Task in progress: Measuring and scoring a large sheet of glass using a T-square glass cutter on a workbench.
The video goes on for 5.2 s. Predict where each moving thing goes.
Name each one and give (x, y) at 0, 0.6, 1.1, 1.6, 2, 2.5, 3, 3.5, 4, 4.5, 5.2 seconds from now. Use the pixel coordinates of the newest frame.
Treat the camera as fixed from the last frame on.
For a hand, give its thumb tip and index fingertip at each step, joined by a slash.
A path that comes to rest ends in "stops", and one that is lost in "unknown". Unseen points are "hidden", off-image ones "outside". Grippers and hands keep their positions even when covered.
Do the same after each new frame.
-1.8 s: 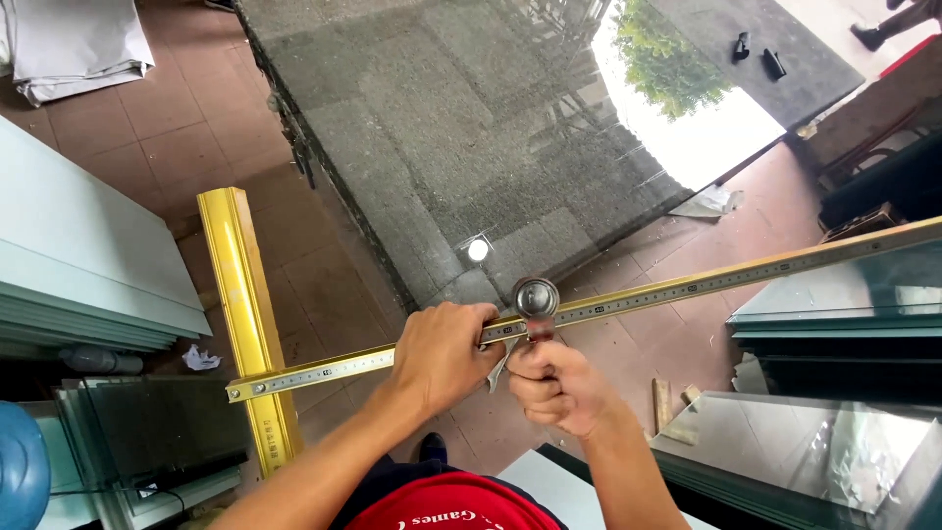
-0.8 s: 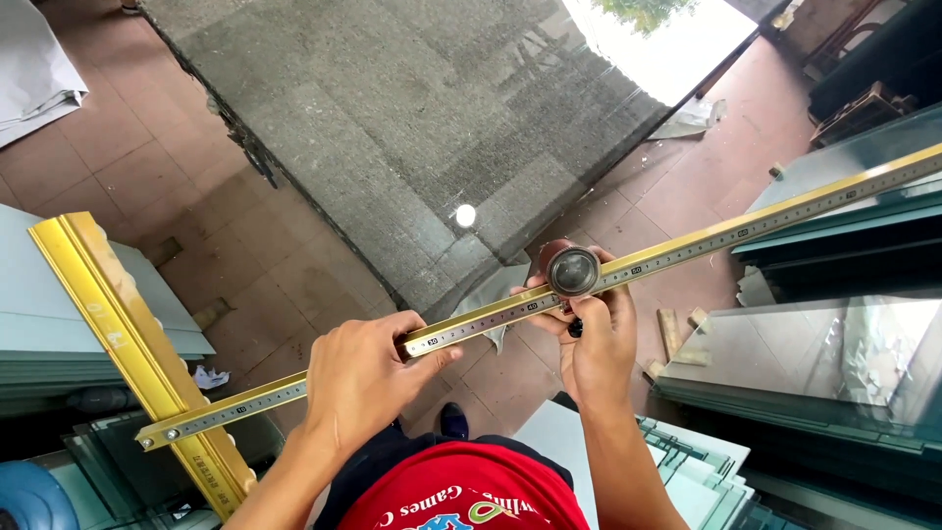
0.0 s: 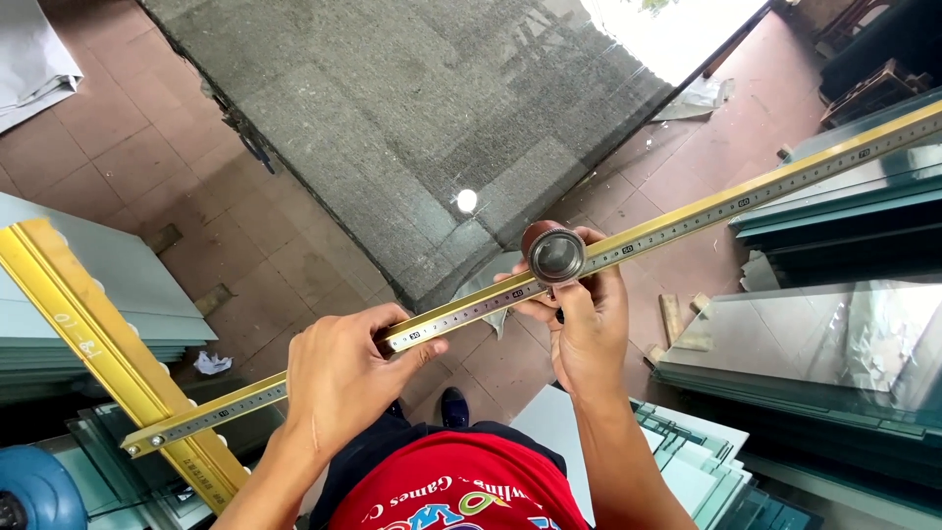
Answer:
yellow T-square glass cutter: (483, 303) (456, 293) (356, 249) (249, 130) (263, 59) (253, 19) (243, 4) (248, 11) (246, 4) (239, 2) (278, 46)
left hand: (444, 340)/(411, 347) (416, 331)/(385, 343) (328, 277)/(301, 292) (201, 148)/(196, 138) (145, 154)/(132, 149) (193, 131)/(175, 133) (193, 117)/(182, 121) (191, 120)/(183, 124) (189, 118)/(180, 124) (179, 108)/(174, 114) (203, 124)/(205, 131)
right hand: (553, 273)/(565, 241) (536, 292)/(522, 308) (446, 239)/(411, 279) (303, 119)/(293, 117) (285, 10)/(277, 13) outside outside outside outside outside (317, 1)/(308, 10)

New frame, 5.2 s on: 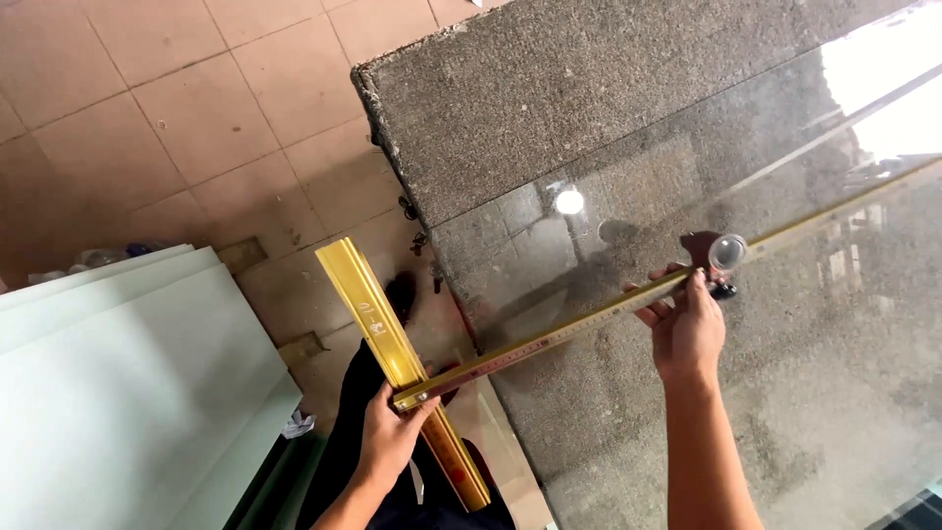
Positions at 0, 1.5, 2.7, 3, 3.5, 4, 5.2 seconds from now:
yellow T-square glass cutter: (596, 317) (609, 347) outside outside outside outside outside
left hand: (437, 397)/(425, 374) (456, 436)/(441, 408) outside outside outside outside outside
right hand: (698, 272)/(669, 269) (683, 310)/(658, 313) outside outside outside outside outside

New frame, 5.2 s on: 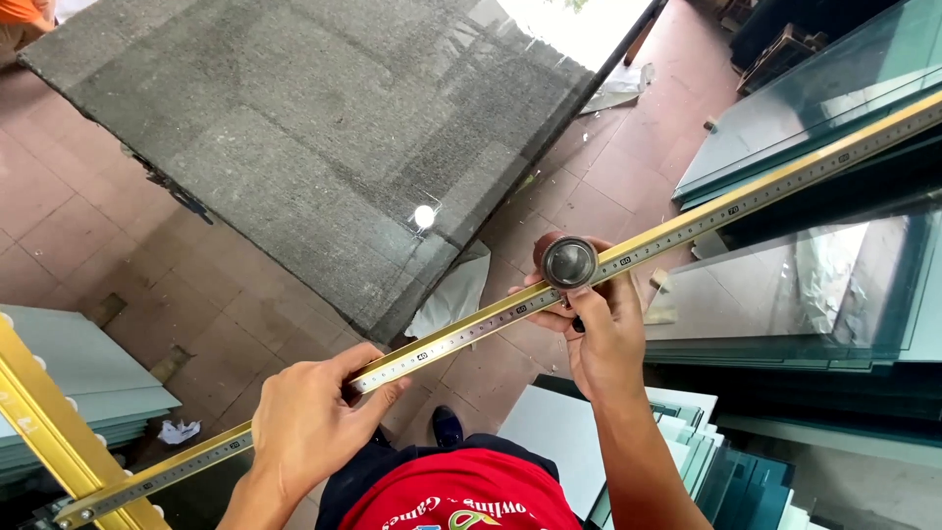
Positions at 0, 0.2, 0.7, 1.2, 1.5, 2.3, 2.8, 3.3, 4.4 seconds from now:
yellow T-square glass cutter: (449, 339) (450, 338) (446, 339) (438, 345) (427, 343) (247, 274) (200, 185) (158, 66) (185, 54)
left hand: (402, 376)/(389, 383) (400, 377)/(383, 384) (398, 380)/(382, 387) (389, 386)/(382, 381) (380, 384)/(372, 385) (211, 306)/(196, 320) (67, 226)/(8, 161) (69, 203)/(58, 198) (123, 191)/(123, 194)
right hand: (568, 283)/(574, 247) (561, 282)/(567, 249) (553, 282)/(552, 257) (570, 294)/(574, 264) (546, 313)/(530, 328) (355, 254)/(326, 271) (247, 141)/(237, 147) outside/(185, 4) outside/(208, 0)

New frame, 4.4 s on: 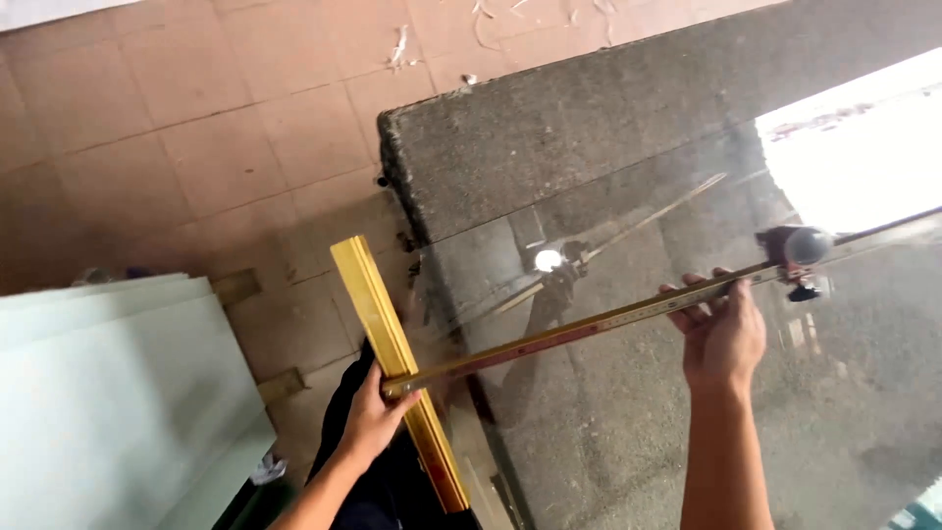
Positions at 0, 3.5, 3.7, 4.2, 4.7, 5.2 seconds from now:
yellow T-square glass cutter: (626, 314) outside outside outside outside outside
left hand: (420, 390)/(404, 363) outside outside outside outside outside
right hand: (744, 282)/(716, 276) outside outside outside outside outside

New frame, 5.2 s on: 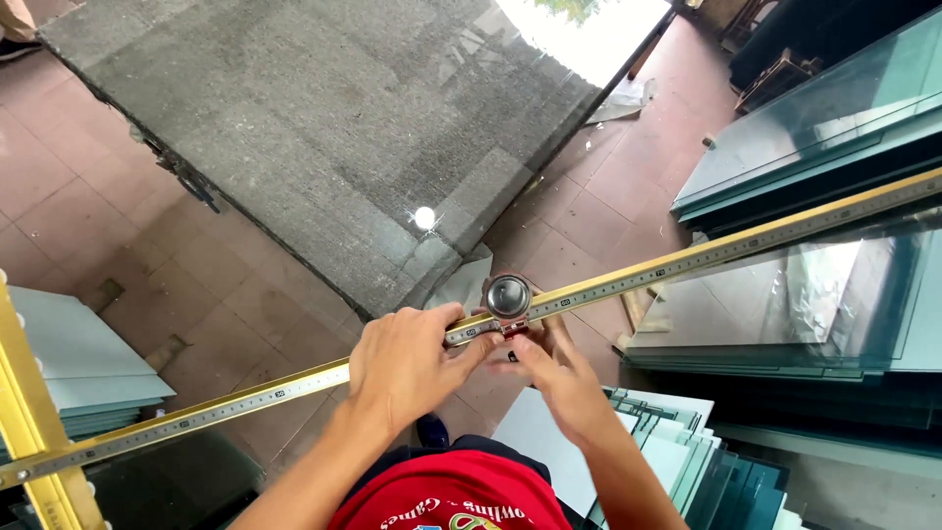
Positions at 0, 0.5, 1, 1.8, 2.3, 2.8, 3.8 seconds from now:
yellow T-square glass cutter: (442, 337) (457, 336) (454, 342) (454, 354) (452, 346) (442, 337) (415, 334)
left hand: (491, 336)/(452, 350) (470, 353)/(416, 370) (464, 358)/(405, 374) (467, 368)/(413, 380) (461, 361)/(408, 375) (450, 354)/(395, 366) (427, 347)/(387, 352)
right hand: (516, 339)/(511, 300) (598, 290)/(599, 269) (577, 298)/(575, 281) (595, 315)/(597, 290) (609, 324)/(608, 283) (589, 320)/(558, 341) (589, 322)/(627, 283)

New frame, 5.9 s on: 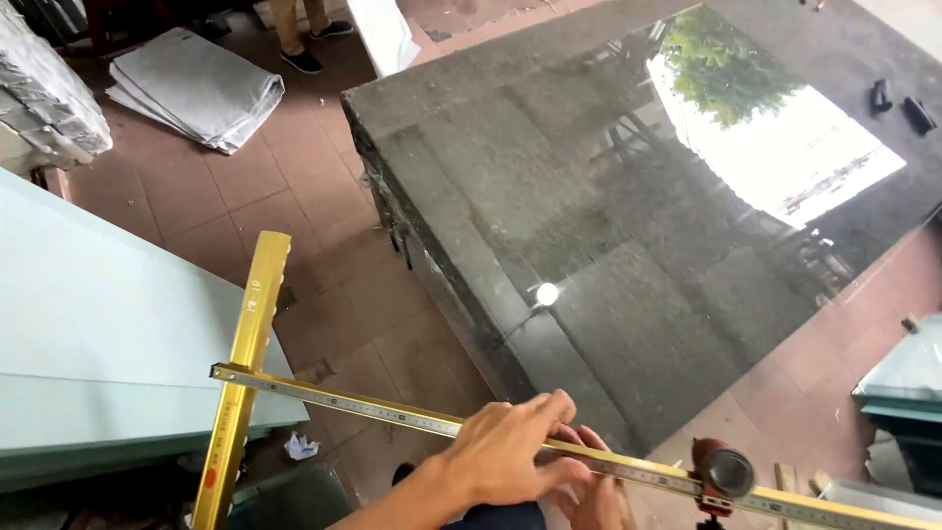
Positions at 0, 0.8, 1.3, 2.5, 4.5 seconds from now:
yellow T-square glass cutter: (567, 452) (529, 151) (512, 115) (497, 117) (682, 354)
left hand: (592, 464)/(561, 424) (337, 239)/(317, 224) (378, 233)/(361, 228) (354, 219)/(358, 226) unknown
right hand: (610, 460)/(582, 433) (611, 120)/(586, 127) (578, 81)/(574, 87) (527, 100)/(516, 105) (714, 325)/(697, 329)

